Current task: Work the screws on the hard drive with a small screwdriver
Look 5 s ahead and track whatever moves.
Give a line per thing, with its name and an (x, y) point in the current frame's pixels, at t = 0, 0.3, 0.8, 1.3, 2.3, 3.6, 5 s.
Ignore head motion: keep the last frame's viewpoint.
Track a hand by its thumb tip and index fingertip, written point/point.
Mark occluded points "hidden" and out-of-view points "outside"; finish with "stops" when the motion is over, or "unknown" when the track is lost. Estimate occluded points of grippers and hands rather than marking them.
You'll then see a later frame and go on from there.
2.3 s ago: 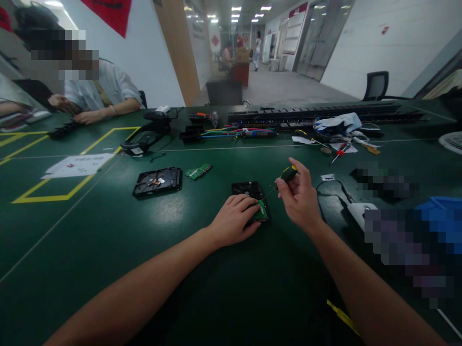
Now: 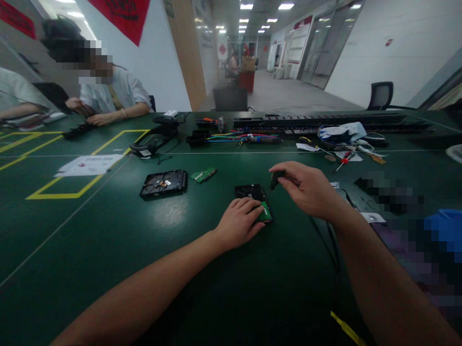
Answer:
right hand: (283, 179)/(270, 172) (284, 182)/(269, 180) (270, 182)/(278, 181) (276, 173)/(271, 178) (285, 177)/(272, 176) (276, 177)/(278, 177) (273, 176)/(282, 178)

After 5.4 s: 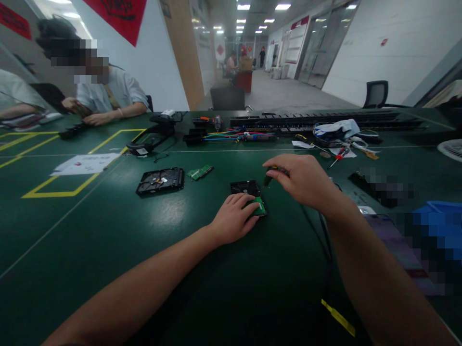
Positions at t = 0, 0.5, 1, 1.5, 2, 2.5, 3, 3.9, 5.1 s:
right hand: (271, 170)/(261, 168) (273, 167)/(263, 164) (271, 168)/(271, 170) (271, 170)/(270, 169) (271, 170)/(264, 165) (274, 168)/(264, 165) (274, 168)/(269, 166) stops

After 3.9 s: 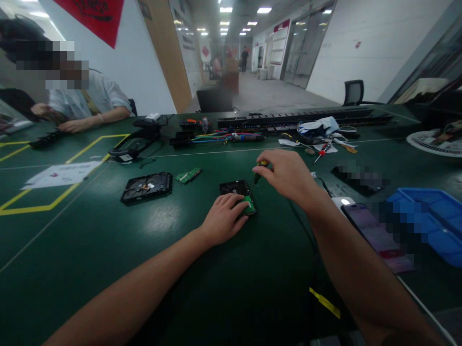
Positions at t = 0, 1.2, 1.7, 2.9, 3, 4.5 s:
right hand: (255, 167)/(256, 167) (257, 168)/(255, 168) (254, 168)/(253, 172) (256, 167)/(250, 166) (257, 168)/(252, 163) (256, 172)/(246, 169)

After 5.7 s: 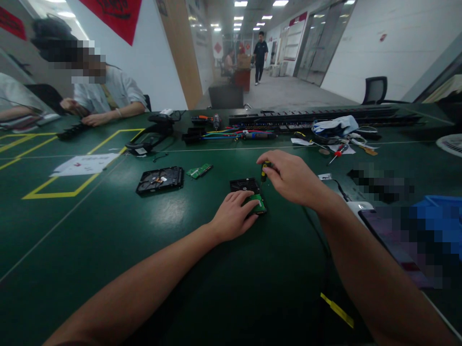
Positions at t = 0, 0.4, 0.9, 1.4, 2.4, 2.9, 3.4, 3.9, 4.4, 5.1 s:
left hand: (256, 216)/(259, 203) (256, 216)/(259, 203) (255, 216)/(259, 204) (255, 216)/(259, 204) (245, 205)/(252, 199) stops
right hand: (267, 168)/(257, 166) (264, 169)/(258, 167) (264, 169)/(258, 167) (267, 167)/(259, 159) stops

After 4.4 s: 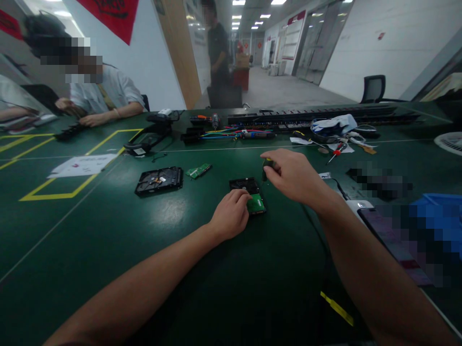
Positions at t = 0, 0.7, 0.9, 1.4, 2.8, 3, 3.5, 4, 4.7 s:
left hand: (246, 207)/(252, 200) (245, 207)/(253, 200) (237, 202)/(249, 196) (242, 201)/(250, 196) (243, 202)/(251, 198) (249, 204)/(253, 198) (259, 219)/(259, 202) (256, 216)/(259, 203) (256, 215)/(260, 203)

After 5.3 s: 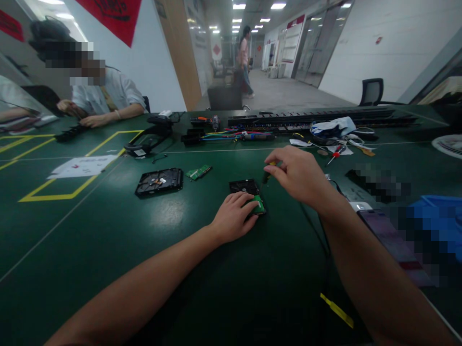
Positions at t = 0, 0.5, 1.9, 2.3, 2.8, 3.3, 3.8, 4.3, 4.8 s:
right hand: (269, 167)/(267, 166) (268, 167)/(264, 166) (271, 166)/(267, 164) (270, 166)/(267, 163) (266, 169)/(267, 167) (271, 170)/(254, 166) (263, 170)/(261, 167) (268, 169)/(266, 165) (272, 166)/(268, 161)

